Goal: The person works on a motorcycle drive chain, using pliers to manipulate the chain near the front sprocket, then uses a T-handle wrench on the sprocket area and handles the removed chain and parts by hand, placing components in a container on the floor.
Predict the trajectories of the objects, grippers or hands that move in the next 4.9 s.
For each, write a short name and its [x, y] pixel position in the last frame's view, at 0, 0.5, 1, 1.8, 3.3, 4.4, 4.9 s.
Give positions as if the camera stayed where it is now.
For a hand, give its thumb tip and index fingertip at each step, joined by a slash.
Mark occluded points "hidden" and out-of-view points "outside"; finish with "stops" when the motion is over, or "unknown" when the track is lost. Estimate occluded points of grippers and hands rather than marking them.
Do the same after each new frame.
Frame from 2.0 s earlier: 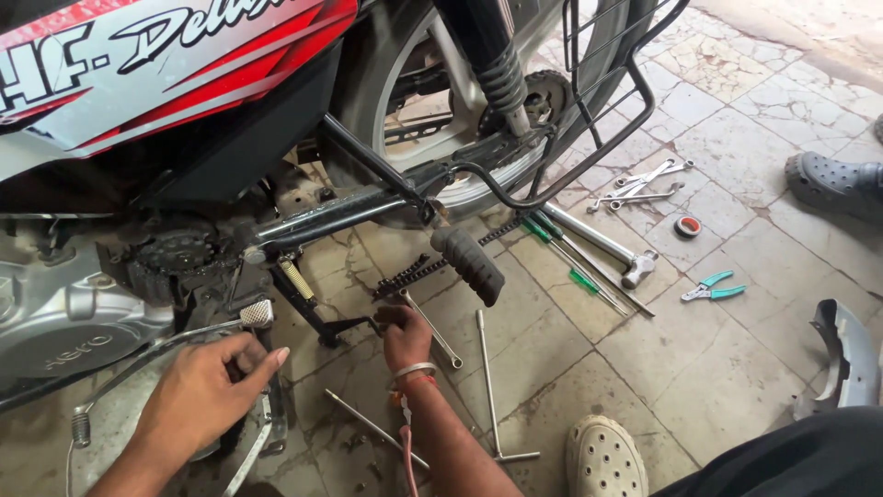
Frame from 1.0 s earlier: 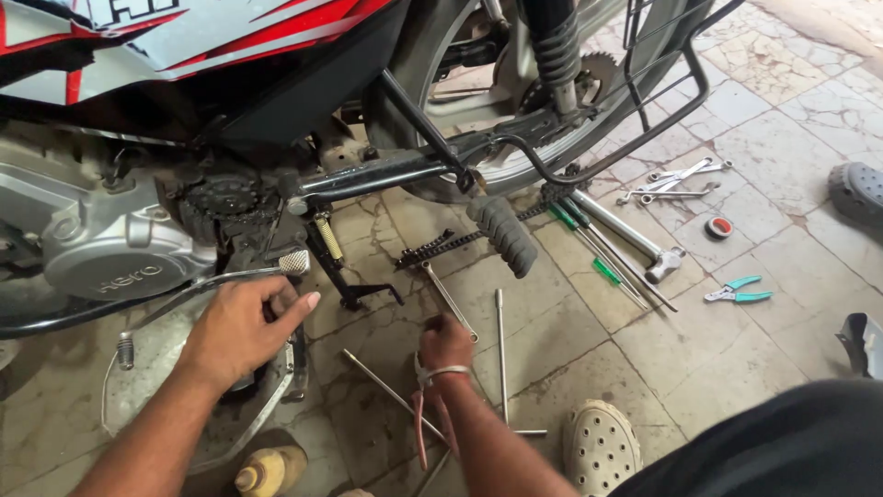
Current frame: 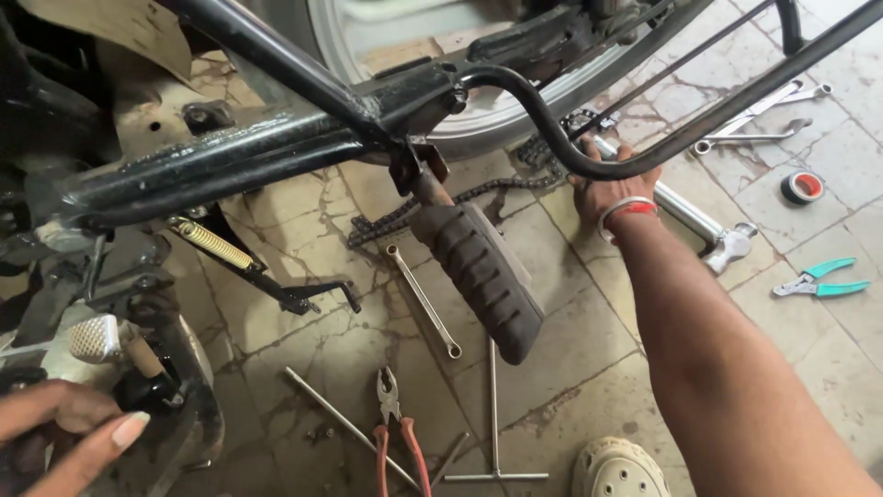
steel T-handle socket wrench: [494, 393] [494, 393] [495, 394] [485, 414] [498, 372] outside hidden
steel hammer: [683, 210] [790, 343] outside stops
green and black screwdriver: [640, 232] [681, 273] [720, 402] stops
long dark-handled screwdriver: [656, 229] [687, 262] [749, 484] stops
left hand: [134, 427]/[115, 420] [155, 416]/[128, 423] [162, 443]/[128, 438] [111, 476]/[87, 461] outside outside outside
right hand: [571, 184]/[589, 142] [667, 263]/[687, 227] [487, 393]/[518, 396] [385, 486]/[398, 442] [508, 401]/[548, 384] [371, 408]/[382, 414] unknown

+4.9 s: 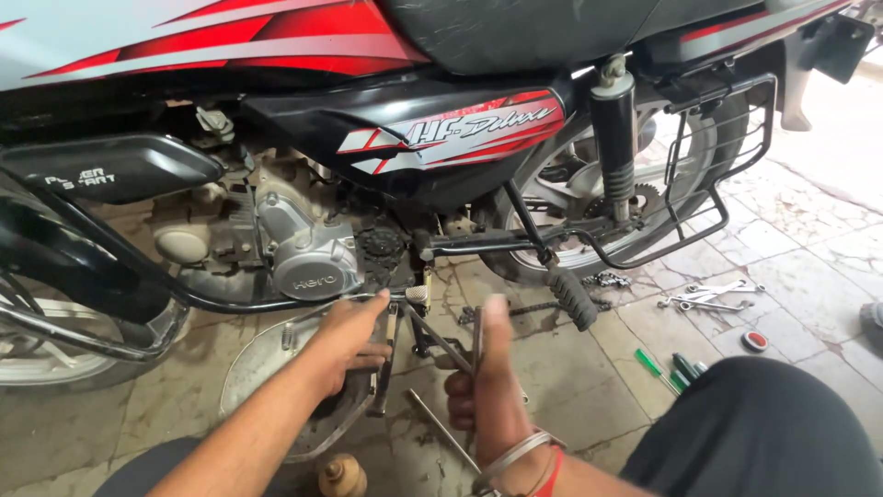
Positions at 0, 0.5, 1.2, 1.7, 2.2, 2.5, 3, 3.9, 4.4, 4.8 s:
steel T-handle socket wrench: [441, 345] [407, 315] [404, 305] [405, 310] [402, 301] [395, 295] [395, 303] [409, 314] [401, 315] [397, 306]
left hand: [385, 295]/[379, 307] [406, 284]/[420, 293] [406, 284]/[416, 292] [434, 278]/[406, 264] [497, 387]/[476, 359] [482, 374]/[446, 346] [336, 314]/[355, 335] [408, 312]/[408, 296] [407, 315]/[415, 307] [431, 302]/[418, 299]
right hand: [493, 305]/[455, 369] [428, 368]/[407, 388] [421, 356]/[408, 371] [403, 371]/[403, 378] [398, 458]/[406, 445] [409, 423]/[428, 401] [399, 372]/[414, 361] [411, 358]/[405, 363] [406, 356]/[395, 360] [428, 372]/[414, 382]

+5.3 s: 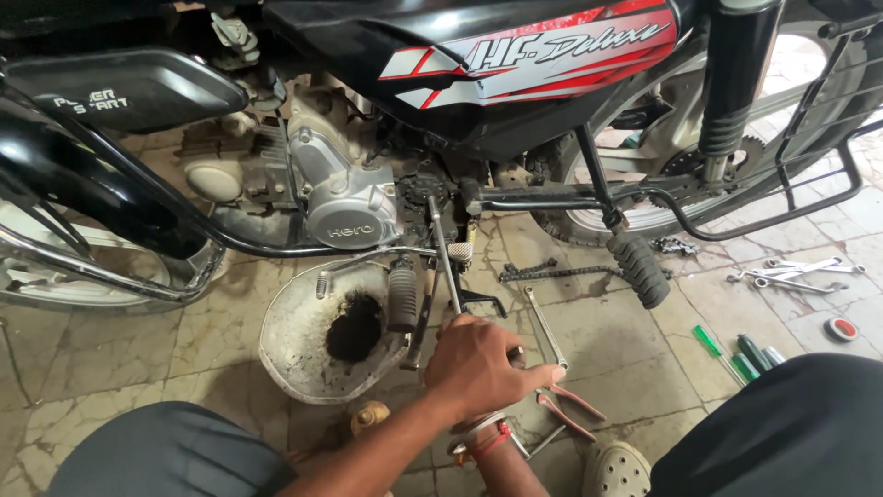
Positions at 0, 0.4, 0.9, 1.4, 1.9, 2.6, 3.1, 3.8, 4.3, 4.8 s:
steel T-handle socket wrench: [450, 273] [449, 274] [445, 270] [449, 272] [451, 273] [509, 257] [478, 265] [476, 282] [472, 282] [479, 280]
left hand: [558, 376]/[512, 361] [533, 369]/[506, 368] [531, 352]/[505, 354] [531, 350]/[511, 363] [530, 368]/[535, 361] [476, 323]/[469, 364] [497, 278]/[492, 288] [482, 272]/[480, 278] [479, 258]/[481, 262] [480, 252]/[482, 258]
right hand: [485, 344]/[459, 328] [485, 351]/[488, 343] [455, 319]/[472, 326] [467, 340]/[470, 343] [483, 333]/[498, 330] [514, 352]/[523, 333] [504, 365]/[513, 317] [480, 320]/[462, 324] [478, 315]/[463, 320] [481, 311]/[481, 324]

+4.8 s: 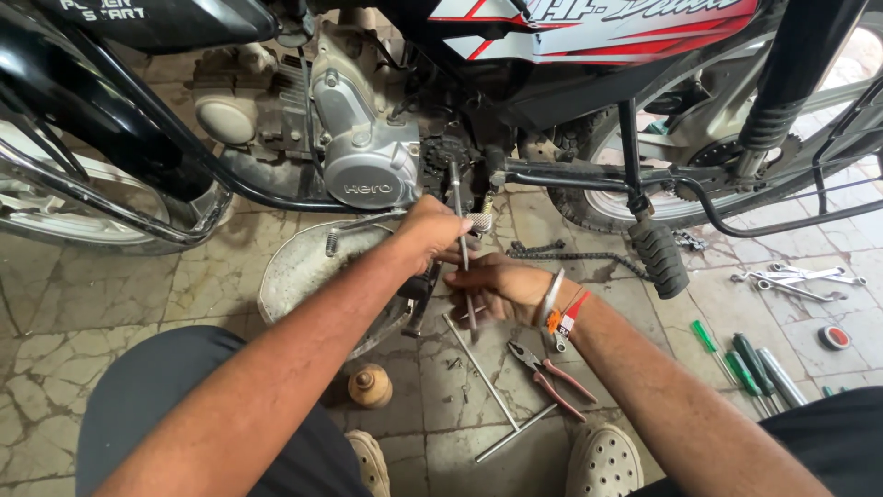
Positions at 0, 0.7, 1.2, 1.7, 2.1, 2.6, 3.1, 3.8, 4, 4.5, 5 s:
steel T-handle socket wrench: [464, 248] [455, 253] [459, 252] [485, 304] [520, 399] [521, 396] [515, 389] [521, 390] [518, 390] [511, 337] [454, 242]
left hand: [468, 221]/[469, 228] [462, 215]/[473, 215] [462, 206]/[469, 211] [469, 222]/[460, 233] [462, 238]/[451, 240] [462, 244]/[451, 247] [466, 247]/[452, 253] [466, 248]/[453, 253] [467, 248]/[453, 254] [470, 224]/[472, 245] [452, 199]/[456, 206]
right hand: [462, 279]/[461, 291] [457, 281]/[453, 286] [456, 283]/[455, 292] [483, 355]/[485, 354] [517, 429]/[528, 433] [544, 433]/[550, 429] [546, 427]/[547, 424] [551, 435]/[551, 418] [549, 435]/[549, 422] [514, 381]/[501, 402] [466, 269]/[454, 283]

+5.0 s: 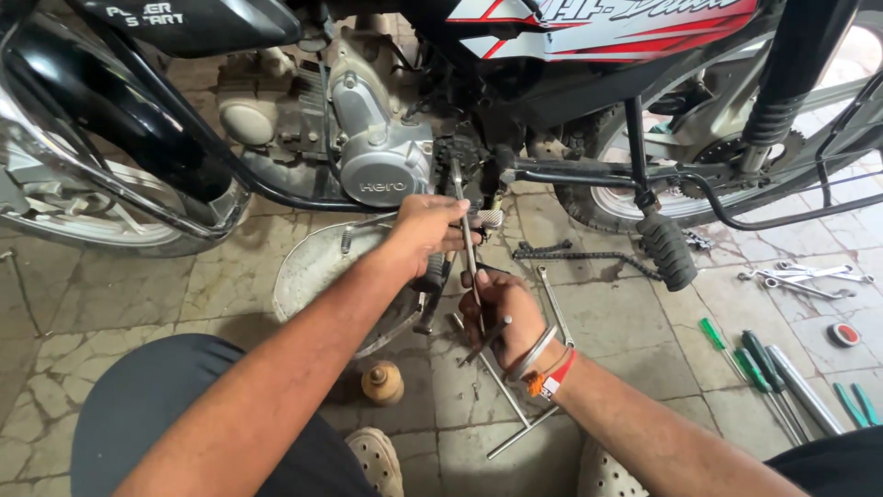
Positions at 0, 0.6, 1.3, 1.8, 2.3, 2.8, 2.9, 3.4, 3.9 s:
steel T-handle socket wrench: [468, 246] [459, 242] [457, 240] [454, 240] [456, 242] [455, 244] [457, 244] [453, 246] [500, 320]
left hand: [465, 204]/[468, 210] [462, 198]/[463, 207] [467, 209]/[453, 214] [468, 209]/[461, 216] [469, 223]/[458, 222] [466, 217]/[461, 219] [460, 217]/[460, 216] [456, 224]/[461, 225] [496, 284]/[493, 281]
right hand: [480, 273]/[469, 287] [466, 267]/[454, 279] [458, 262]/[448, 273] [459, 283]/[443, 284] [459, 282]/[445, 282] [451, 277]/[451, 287] [447, 271]/[446, 287] [448, 279]/[433, 287] [488, 383]/[489, 379]

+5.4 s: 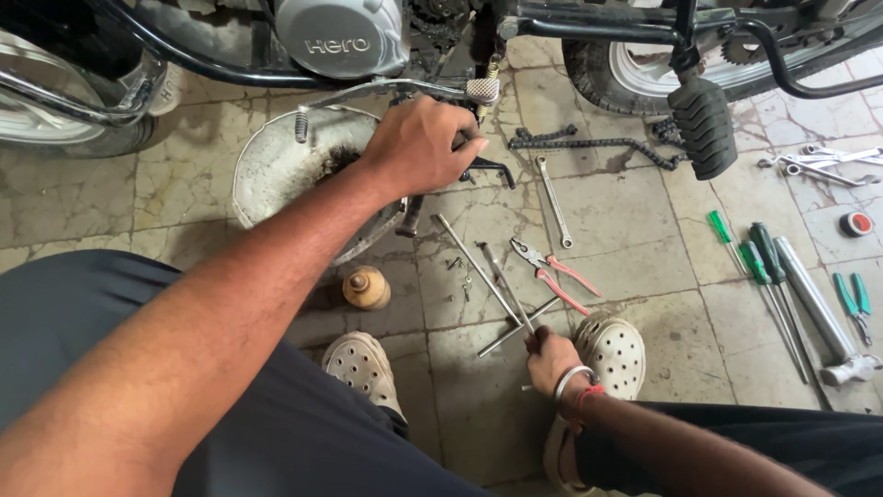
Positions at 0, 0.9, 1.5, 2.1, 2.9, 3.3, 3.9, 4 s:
left hand: [481, 145]/[470, 145] [468, 59]/[441, 46] [452, 38]/[438, 25] [449, 46]/[443, 30] [449, 52]/[439, 28] [456, 54]/[468, 66] [442, 64]/[440, 31] [443, 62]/[441, 28]
right hand: [529, 340]/[536, 344] [528, 199]/[540, 210] [472, 29]/[463, 6] [472, 39]/[462, 6] [470, 39]/[458, 11] [471, 33]/[455, 6] stops

